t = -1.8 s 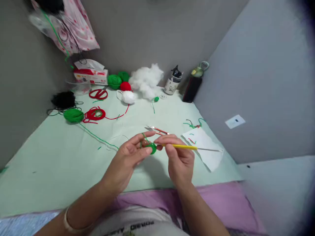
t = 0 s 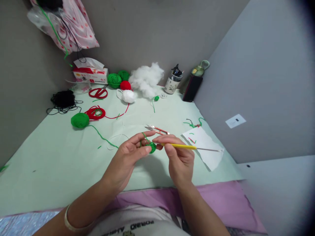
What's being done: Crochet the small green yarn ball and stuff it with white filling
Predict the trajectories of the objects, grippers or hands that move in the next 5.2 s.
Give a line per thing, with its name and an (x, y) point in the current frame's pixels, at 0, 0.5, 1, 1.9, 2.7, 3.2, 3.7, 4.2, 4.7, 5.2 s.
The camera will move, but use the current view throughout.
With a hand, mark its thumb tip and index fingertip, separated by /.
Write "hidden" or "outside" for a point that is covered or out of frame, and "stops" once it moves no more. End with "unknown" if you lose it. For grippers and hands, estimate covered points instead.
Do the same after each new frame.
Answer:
yellow-handled crochet hook: (184, 147) (188, 143) (185, 140) (184, 148) (183, 138) (174, 172) (183, 148) (181, 145) (184, 139) (159, 175)
right hand: (168, 143)/(159, 143) (173, 141)/(164, 141) (171, 140)/(162, 142) (162, 146)/(154, 142) (172, 138)/(164, 140) (157, 155)/(149, 150) (163, 144)/(155, 142) (166, 143)/(158, 143) (172, 138)/(162, 141) (152, 154)/(143, 149)

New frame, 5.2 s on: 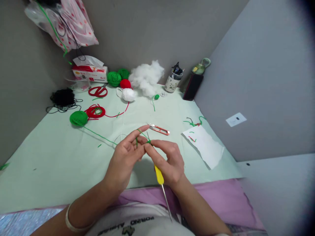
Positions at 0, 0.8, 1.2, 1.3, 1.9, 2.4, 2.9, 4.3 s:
yellow-handled crochet hook: (159, 174) (186, 152) (184, 145) (184, 140) (180, 137) (180, 158) (184, 153) (149, 120)
small green crochet piece: (149, 143) (146, 142) (149, 147) (147, 147) (147, 144) (135, 145) (135, 143) (137, 127)
left hand: (151, 142)/(149, 127) (149, 139)/(152, 131) (151, 142)/(154, 129) (150, 142)/(154, 131) (147, 143)/(149, 130) (137, 146)/(140, 131) (136, 139)/(143, 127) (141, 118)/(142, 117)
right hand: (152, 153)/(143, 147) (164, 145)/(158, 141) (166, 143)/(160, 141) (172, 138)/(166, 139) (169, 135)/(160, 138) (157, 151)/(143, 150) (161, 145)/(151, 143) (141, 115)/(140, 119)

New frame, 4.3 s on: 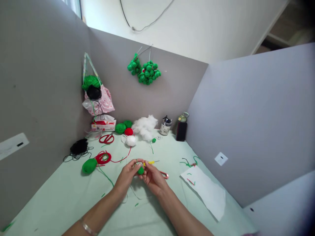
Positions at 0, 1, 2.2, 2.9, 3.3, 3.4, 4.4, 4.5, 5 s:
yellow-handled crochet hook: (150, 163) (151, 166) (173, 189) (169, 215) (175, 207) (175, 211) (179, 190) (178, 198) (180, 211)
small green crochet piece: (141, 171) (138, 174) (154, 194) (152, 193) (154, 193) (155, 197) (157, 197) (158, 196) (158, 200)
left hand: (144, 162)/(145, 161) (144, 167)/(143, 170) (159, 198)/(155, 174) (156, 184)/(155, 173) (157, 187)/(154, 172) (157, 186)/(157, 175) (159, 192)/(159, 181) stops
right hand: (144, 159)/(143, 163) (142, 165)/(139, 172) (159, 186)/(155, 185) (158, 195)/(152, 187) (160, 191)/(154, 187) (161, 193)/(156, 187) (166, 188)/(161, 189) (162, 191)/(158, 190) (163, 198)/(159, 193)

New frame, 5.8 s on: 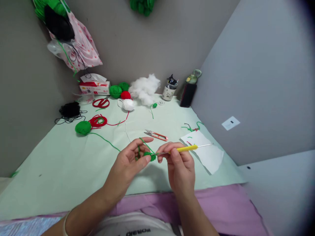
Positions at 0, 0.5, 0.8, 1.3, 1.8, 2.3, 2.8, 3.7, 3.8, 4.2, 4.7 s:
yellow-handled crochet hook: (186, 149) (185, 172) (186, 173) (167, 180) (181, 147) (186, 152) (188, 161) (180, 154) (183, 151) (185, 145) (169, 182)
right hand: (172, 147)/(164, 152) (162, 162)/(154, 159) (163, 159)/(155, 155) (157, 159)/(149, 154) (166, 146)/(159, 148) (168, 151)/(160, 153) (166, 154)/(158, 150) (164, 149)/(157, 150) (167, 148)/(160, 149) (173, 144)/(165, 150) (157, 160)/(148, 156)

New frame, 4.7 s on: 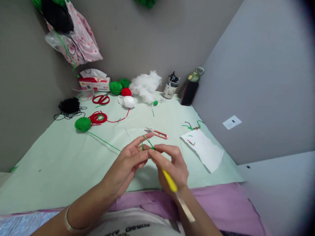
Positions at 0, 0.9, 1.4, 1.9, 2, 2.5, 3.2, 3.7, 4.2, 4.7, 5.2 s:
yellow-handled crochet hook: (169, 180) (180, 151) (185, 146) (184, 145) (184, 143) (173, 177) (182, 144) (165, 181) (178, 160) (179, 150) (183, 142)
left hand: (152, 148)/(153, 132) (155, 149)/(157, 139) (155, 150)/(157, 134) (153, 148)/(157, 138) (153, 149)/(156, 138) (153, 150)/(152, 135) (153, 150)/(155, 140) (154, 149)/(154, 136) (154, 149)/(153, 136) (155, 151)/(157, 137) (152, 153)/(157, 142)
right hand: (157, 158)/(148, 154) (164, 146)/(158, 147) (171, 143)/(163, 147) (170, 143)/(162, 146) (173, 140)/(165, 145) (157, 158)/(149, 156) (170, 143)/(162, 146) (158, 159)/(150, 155) (158, 153)/(151, 149) (162, 146)/(156, 148) (170, 143)/(162, 148)

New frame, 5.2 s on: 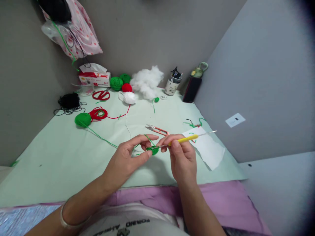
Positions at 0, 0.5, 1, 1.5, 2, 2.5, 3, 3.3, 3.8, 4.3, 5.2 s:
yellow-handled crochet hook: (186, 139) (164, 181) (183, 155) (183, 146) (187, 141) (165, 182) (183, 152) (190, 153) (182, 139) (187, 151) (187, 149)
left hand: (153, 150)/(158, 139) (156, 148)/(155, 131) (156, 147)/(157, 133) (159, 153)/(161, 136) (155, 149)/(157, 138) (154, 148)/(153, 133) (157, 146)/(157, 134) (152, 143)/(156, 136) (155, 149)/(156, 137) (152, 150)/(156, 138) (154, 146)/(158, 134)
right hand: (172, 140)/(164, 145) (154, 157)/(146, 154) (164, 148)/(156, 147) (168, 144)/(161, 147) (178, 140)/(168, 146) (155, 157)/(148, 154) (161, 148)/(155, 146) (169, 147)/(161, 145) (172, 139)/(164, 144) (168, 148)/(159, 151) (170, 145)/(163, 146)

